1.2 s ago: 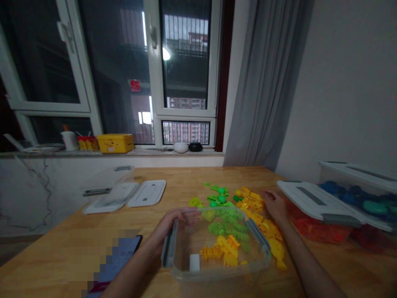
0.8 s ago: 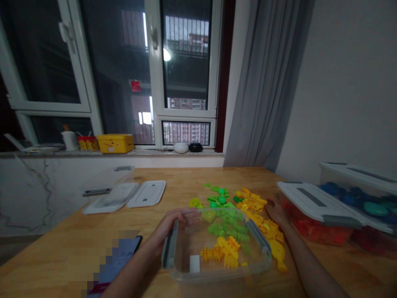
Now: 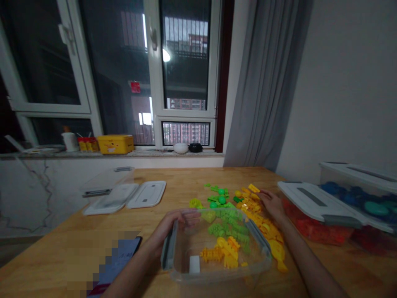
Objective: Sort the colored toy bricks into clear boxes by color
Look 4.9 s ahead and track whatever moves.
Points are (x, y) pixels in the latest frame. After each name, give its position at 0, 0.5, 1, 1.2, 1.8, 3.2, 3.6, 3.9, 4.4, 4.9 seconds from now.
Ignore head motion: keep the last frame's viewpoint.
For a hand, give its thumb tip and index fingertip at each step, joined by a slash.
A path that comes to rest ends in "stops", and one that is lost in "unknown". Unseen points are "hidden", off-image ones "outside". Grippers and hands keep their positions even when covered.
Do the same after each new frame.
long yellow toy brick: (254, 189) (254, 188) (251, 190) (249, 190) (240, 204) hidden hidden hidden hidden hidden
right hand: (258, 193)/(258, 192) (257, 193)/(256, 192) (255, 194)/(254, 194) (253, 192)/(250, 193) (245, 200)/(239, 203) (262, 203)/(262, 206) unknown

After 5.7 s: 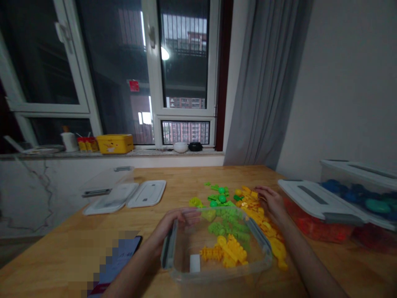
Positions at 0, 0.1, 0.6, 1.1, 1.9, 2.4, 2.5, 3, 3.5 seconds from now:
yellow toy brick: hidden hidden hidden hidden (247, 193) (235, 218) (224, 238) stops

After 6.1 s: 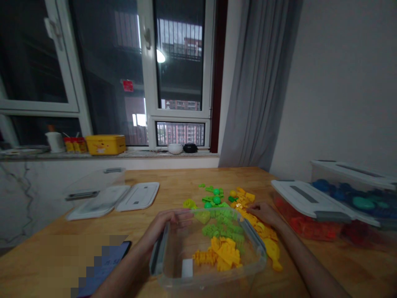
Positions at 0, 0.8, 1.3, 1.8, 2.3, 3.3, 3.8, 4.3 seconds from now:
small yellow toy brick: hidden (235, 215) (218, 237) stops
right hand: (248, 210)/(249, 215) (237, 213)/(233, 214) (243, 202)/(243, 205) (247, 208)/(246, 210) (247, 207)/(247, 208) (239, 208)/(236, 207) (252, 209)/(253, 214) (250, 210)/(252, 213)

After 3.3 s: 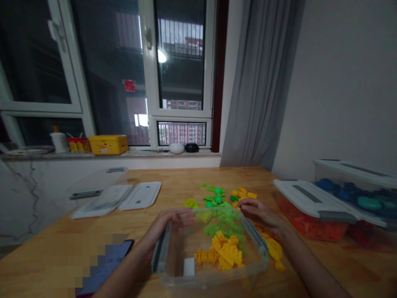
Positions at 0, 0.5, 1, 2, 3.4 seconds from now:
long yellow toy brick: hidden hidden hidden (243, 211) (233, 239)
right hand: (241, 208)/(237, 206) (254, 209)/(255, 213) (252, 209)/(254, 212) (245, 207)/(241, 207) (259, 213)/(264, 217)

